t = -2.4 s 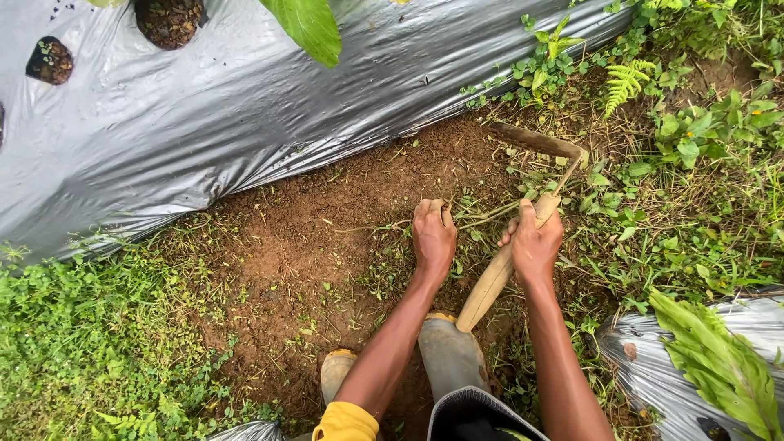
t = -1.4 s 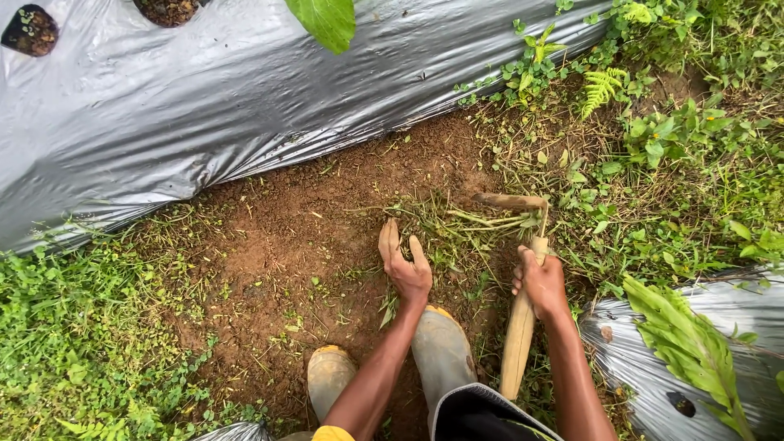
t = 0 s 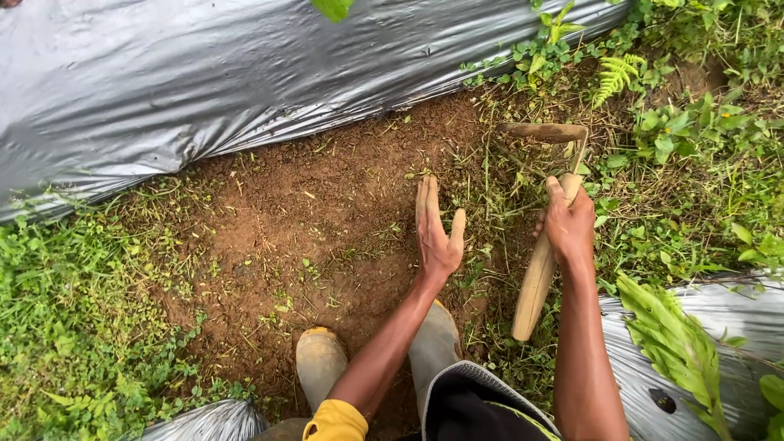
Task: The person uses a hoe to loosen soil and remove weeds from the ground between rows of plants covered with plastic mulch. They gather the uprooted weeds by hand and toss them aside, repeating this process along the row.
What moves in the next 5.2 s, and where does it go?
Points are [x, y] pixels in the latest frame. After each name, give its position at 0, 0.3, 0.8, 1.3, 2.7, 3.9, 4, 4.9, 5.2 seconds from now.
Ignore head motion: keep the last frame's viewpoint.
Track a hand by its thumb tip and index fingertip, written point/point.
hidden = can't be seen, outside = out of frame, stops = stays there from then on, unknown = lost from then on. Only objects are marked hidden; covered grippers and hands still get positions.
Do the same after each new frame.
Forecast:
hand hoe with wooden handle: [562, 198] [541, 229] [510, 292] outside outside [522, 329] [524, 313] [468, 301] [428, 336]
bunch of long-stemmed uprooted weeds: [505, 196] [523, 194] [511, 231] outside outside hidden hidden hidden hidden
small bunch of weed scraps: hidden hidden hidden hidden hidden [514, 274] [514, 274] [476, 268] [451, 285]
left hand: [459, 213]/[432, 180] [484, 199]/[439, 179] [493, 207]/[446, 206] outside/[682, 310] outside [475, 300]/[466, 271] [480, 285]/[463, 251] [456, 258]/[408, 233] [446, 264]/[417, 251]
right hand: [556, 184]/[547, 195] [536, 213]/[531, 223] [502, 270]/[497, 276] outside outside [536, 313]/[521, 316] [539, 301]/[525, 304] [472, 286]/[464, 290] [452, 305]/[445, 311]

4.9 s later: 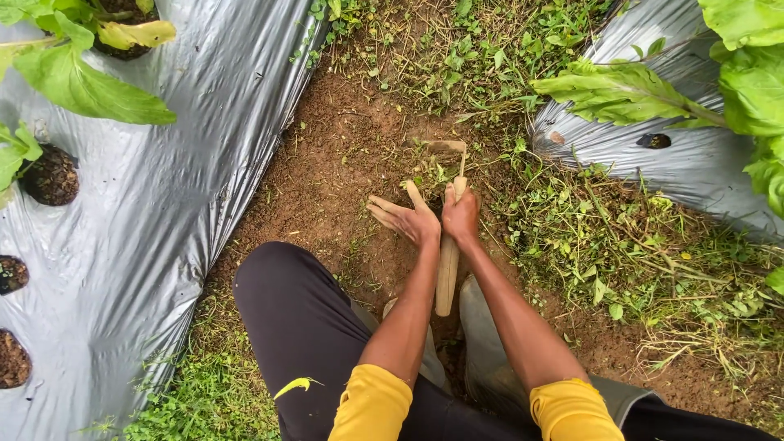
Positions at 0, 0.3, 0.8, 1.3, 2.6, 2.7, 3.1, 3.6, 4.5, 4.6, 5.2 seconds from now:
hand hoe with wooden handle: [457, 202] [456, 250] [567, 228] [686, 251] [624, 192] [545, 181] [438, 157] [415, 187] [410, 227] [413, 225] [375, 173]
small bunch of weed scraps: [435, 175] [434, 203] [531, 162] [616, 209] hidden hidden hidden hidden hidden hidden hidden
left hand: [408, 182]/[369, 196] [409, 192]/[387, 201] [497, 161]/[471, 166] [580, 220]/[554, 194] [524, 181]/[526, 162] [470, 174]/[466, 156] [397, 197]/[393, 179] [365, 208]/[364, 203] [317, 212]/[309, 206] [319, 216]/[312, 206] [353, 234]/[347, 226]
right hand: [448, 190]/[449, 198] [451, 215]/[454, 224] [553, 207]/[553, 211] [671, 243]/[681, 238] [611, 176]/[610, 170] [532, 164]/[530, 162] [431, 142]/[432, 150] [404, 174]/[408, 182] [392, 218]/[400, 222] [396, 218]/[403, 221] [358, 163]/[363, 169]

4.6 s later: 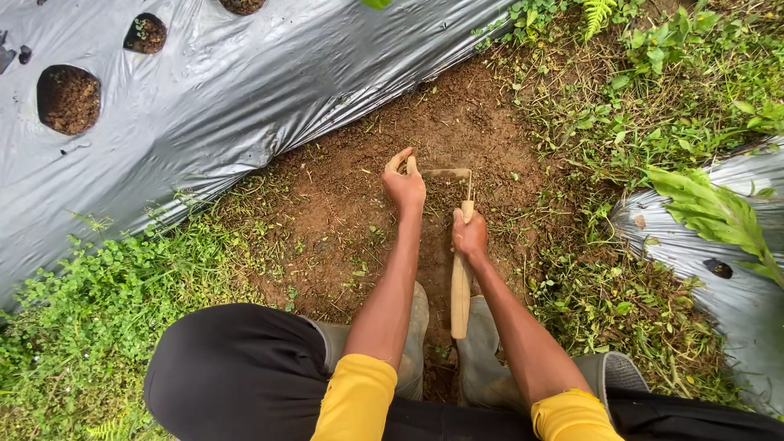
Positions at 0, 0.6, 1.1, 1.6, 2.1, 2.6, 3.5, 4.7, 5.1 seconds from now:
hand hoe with wooden handle: [466, 227] [466, 164] [478, 205] [508, 197] [477, 236] [472, 203] [485, 212] [443, 218] [487, 234]
clump of loose soil and weed bits: hidden hidden hidden hidden hidden [441, 184] [443, 203] [403, 210] [441, 223]
left hand: [413, 163]/[412, 152] [419, 200]/[417, 191] [425, 177]/[406, 166] [415, 191]/[410, 178] [420, 218]/[418, 206] [404, 214]/[399, 207] [439, 236]/[435, 230] [396, 225]/[393, 222] [424, 240]/[419, 233]
right hand: [456, 211]/[458, 219] [459, 147]/[458, 155] [461, 201]/[466, 206] [494, 179]/[495, 188] [473, 222]/[470, 229] [462, 193]/[465, 199] [468, 203]/[474, 208] [427, 214]/[432, 214] [473, 232]/[476, 232]

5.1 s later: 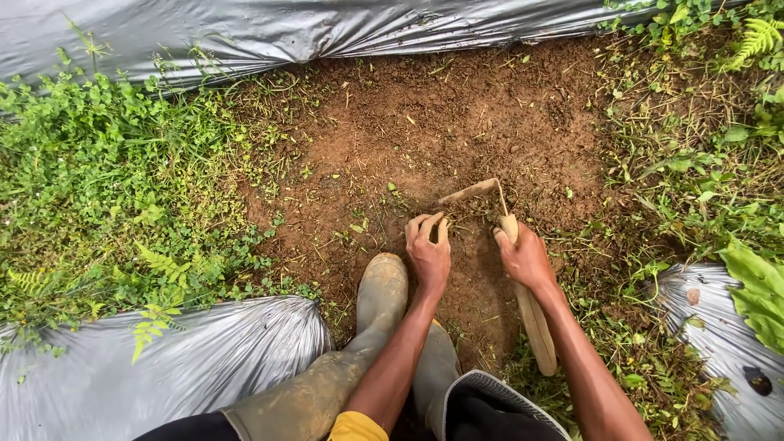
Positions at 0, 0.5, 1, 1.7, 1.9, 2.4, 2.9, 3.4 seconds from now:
hand hoe with wooden handle: [514, 245] [539, 244] [572, 242] [548, 292] [550, 298] [583, 254] [774, 209] outside
clump of loose soil and weed bits: [468, 213] [501, 208] [541, 202] [530, 246] [528, 248] [552, 196] [725, 104] outside
left hand: [442, 224]/[440, 215] [518, 235]/[463, 198] [521, 243]/[491, 199] [520, 258]/[514, 204] [508, 259]/[516, 220] [525, 207]/[534, 168] [671, 128]/[714, 66] outside
right hand: [501, 236]/[503, 239] [525, 232]/[528, 230] [564, 221]/[559, 230] [541, 281]/[540, 281] [540, 284]/[539, 287] [572, 238]/[567, 241] outside/[746, 179] outside

